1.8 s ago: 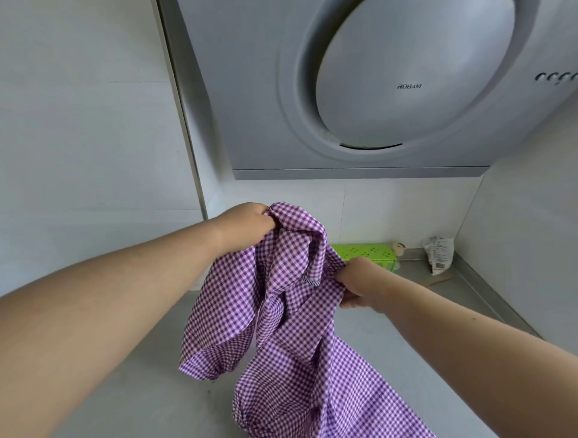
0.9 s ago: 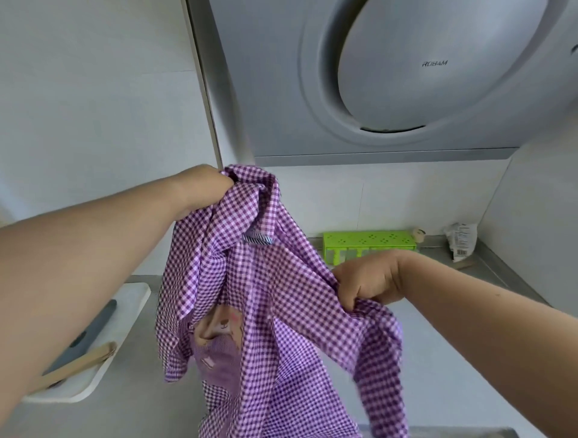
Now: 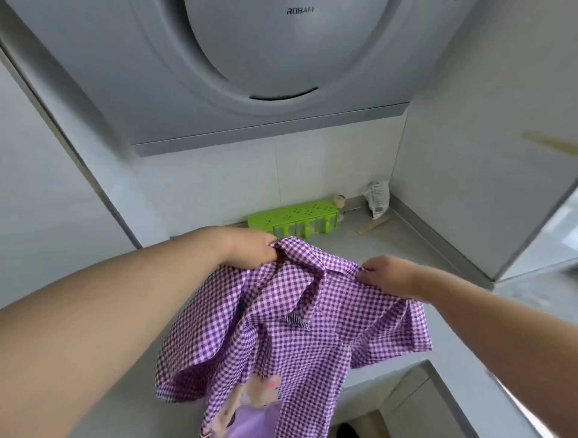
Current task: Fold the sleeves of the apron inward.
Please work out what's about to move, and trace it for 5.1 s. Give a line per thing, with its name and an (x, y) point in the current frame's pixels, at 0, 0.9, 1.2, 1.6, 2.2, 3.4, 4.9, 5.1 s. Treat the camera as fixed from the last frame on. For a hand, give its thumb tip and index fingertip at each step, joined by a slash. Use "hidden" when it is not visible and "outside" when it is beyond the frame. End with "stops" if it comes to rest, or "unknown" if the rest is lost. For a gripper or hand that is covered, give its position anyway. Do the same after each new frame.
purple gingham long-sleeved apron: (289, 343) (349, 321) (347, 317) (343, 319) (331, 321) (320, 319) (318, 326) (321, 328)
left hand: (286, 252)/(279, 263) (309, 261)/(291, 256) (278, 245)/(262, 257) (270, 255)/(259, 268) (271, 326)/(263, 326) (214, 365)/(197, 333) (258, 375)/(248, 381) (247, 366)/(247, 373)
right hand: (354, 272)/(358, 279) (420, 240)/(416, 246) (409, 235)/(402, 229) (336, 300)/(334, 278) (310, 307)/(328, 267) (304, 300)/(326, 260) (310, 337)/(319, 295) (311, 339)/(319, 295)

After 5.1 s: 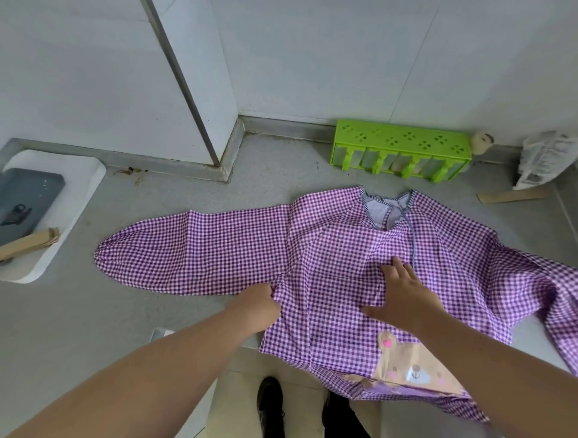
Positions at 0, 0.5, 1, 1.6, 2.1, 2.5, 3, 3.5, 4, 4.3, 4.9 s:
purple gingham long-sleeved apron: (375, 303) (369, 300) (353, 292) (342, 293) (345, 293) (343, 297) (344, 299) (349, 302) (349, 311) (338, 305) (333, 292)
left hand: (276, 300)/(273, 305) (263, 297)/(257, 281) (240, 283)/(229, 255) (314, 325)/(328, 264) (321, 335)/(335, 264) (313, 339)/(334, 265) (327, 327)/(335, 263) (324, 315)/(332, 250) (332, 272)/(328, 251) (326, 217)/(328, 205) (317, 203)/(318, 201)
right hand: (358, 307)/(388, 260) (354, 313)/(384, 260) (355, 302)/(358, 253) (438, 311)/(435, 286) (453, 346)/(452, 351) (456, 366)/(456, 362) (491, 350)/(480, 322) (465, 310)/(485, 284) (414, 271)/(396, 232) (389, 265)/(396, 224) (385, 263)/(396, 222)

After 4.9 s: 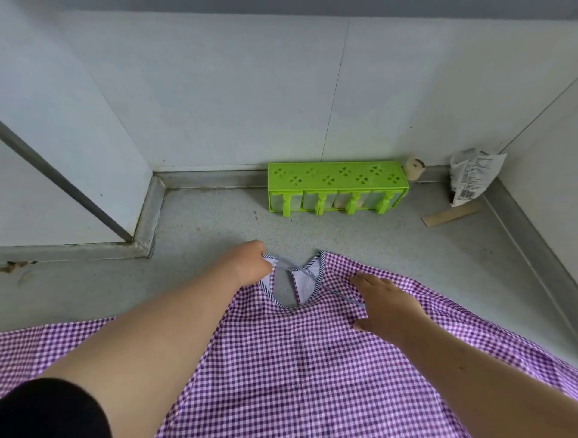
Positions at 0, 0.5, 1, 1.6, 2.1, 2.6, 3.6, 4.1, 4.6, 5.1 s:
purple gingham long-sleeved apron: (298, 375) (301, 369) (299, 366) (303, 373) (300, 374) (299, 361) (306, 350) (308, 351) (306, 349) (303, 351)
left hand: (262, 264)/(262, 260) (289, 275)/(288, 266) (281, 211)/(284, 211) (282, 260)/(276, 255) (262, 298)/(256, 278) (264, 287)/(242, 252) (273, 303)/(247, 253) (264, 323)/(243, 270) (234, 339)/(199, 279) (209, 332)/(188, 283)
right hand: (349, 323)/(351, 269) (349, 323)/(351, 268) (348, 321)/(350, 267) (348, 322)/(349, 270) (335, 304)/(352, 264) (328, 301)/(349, 254) (321, 332)/(344, 265) (331, 345)/(344, 272) (306, 355)/(305, 277) (234, 347)/(234, 280)

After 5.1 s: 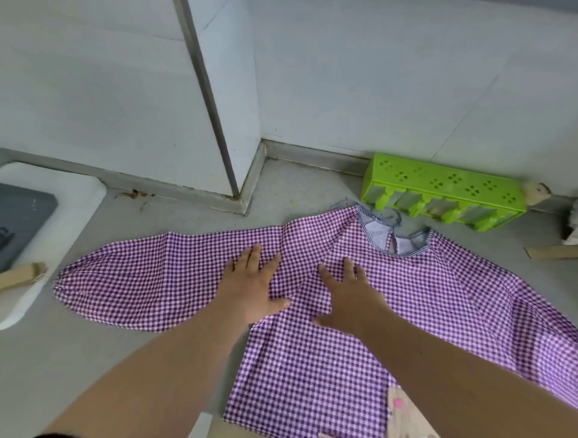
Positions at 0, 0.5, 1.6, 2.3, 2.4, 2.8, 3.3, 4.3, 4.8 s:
purple gingham long-sleeved apron: (379, 341) (372, 342) (365, 342) (376, 342) (377, 342) (379, 342) (386, 342) (383, 348) (383, 350)
left hand: (289, 297)/(276, 248) (187, 290)/(159, 268) (169, 240)/(171, 233) (286, 316)/(294, 281) (283, 315)/(300, 292) (302, 316)/(325, 295) (303, 313)/(330, 290) (292, 310)/(322, 282) (293, 325)/(321, 284)
right hand: (312, 317)/(321, 257) (307, 321)/(318, 253) (307, 320)/(317, 254) (351, 295)/(354, 275) (360, 278)/(366, 264) (378, 252)/(376, 241) (467, 312)/(465, 299) (437, 344)/(437, 324) (446, 354)/(443, 338)

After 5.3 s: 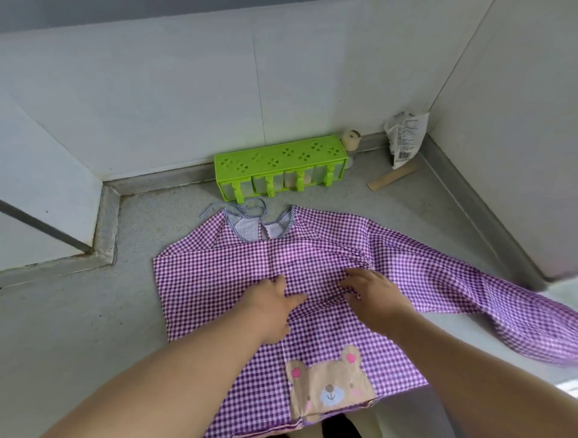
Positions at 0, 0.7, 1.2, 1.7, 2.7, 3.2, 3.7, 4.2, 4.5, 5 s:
purple gingham long-sleeved apron: (282, 325) (291, 325) (292, 324) (294, 325) (286, 333) (276, 340) (277, 340) (272, 322) stops
left hand: (290, 323)/(306, 289) (311, 319)/(310, 290) (309, 317)/(310, 290) (304, 311)/(303, 280) (212, 282)/(208, 279) (173, 312)/(164, 323) (180, 313)/(162, 311) (174, 279)/(170, 274) (182, 292)/(171, 272) (201, 313)/(206, 289)
right hand: (345, 292)/(339, 279) (464, 300)/(469, 284) (476, 263)/(452, 271) (348, 235)/(357, 247) (309, 316)/(303, 273) (309, 319)/(307, 260) (304, 330)/(289, 285) (302, 306)/(287, 262) (301, 303)/(285, 260) (312, 300)/(280, 290)

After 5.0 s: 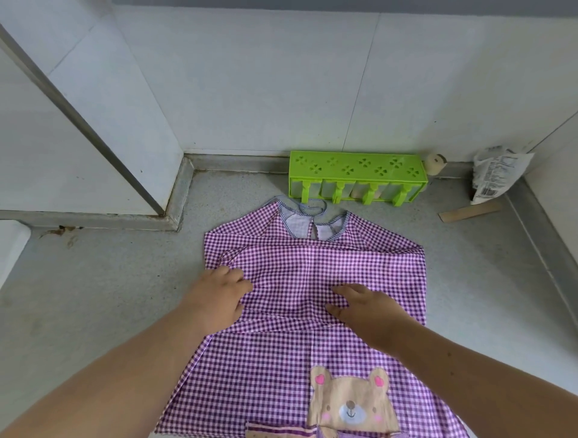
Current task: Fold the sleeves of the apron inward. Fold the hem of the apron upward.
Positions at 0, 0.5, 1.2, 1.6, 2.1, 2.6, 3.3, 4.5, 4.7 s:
purple gingham long-sleeved apron: (312, 330) (312, 330) (314, 303) (320, 306) (325, 317) (314, 332) (313, 341) (318, 354) (319, 359)
left hand: (246, 301)/(254, 278) (233, 287)/(228, 287) (230, 251)/(227, 236) (255, 312)/(263, 284) (231, 357)/(223, 311) (178, 421)/outside outside outside/(211, 431) (209, 378)/(211, 379)
right hand: (357, 318)/(325, 298) (395, 299)/(390, 295) (402, 263)/(396, 260) (385, 269)/(395, 243) (324, 385)/(309, 319) (329, 405)/(307, 321) (326, 408)/(306, 321) (460, 419)/(455, 425) (460, 366)/(456, 383)

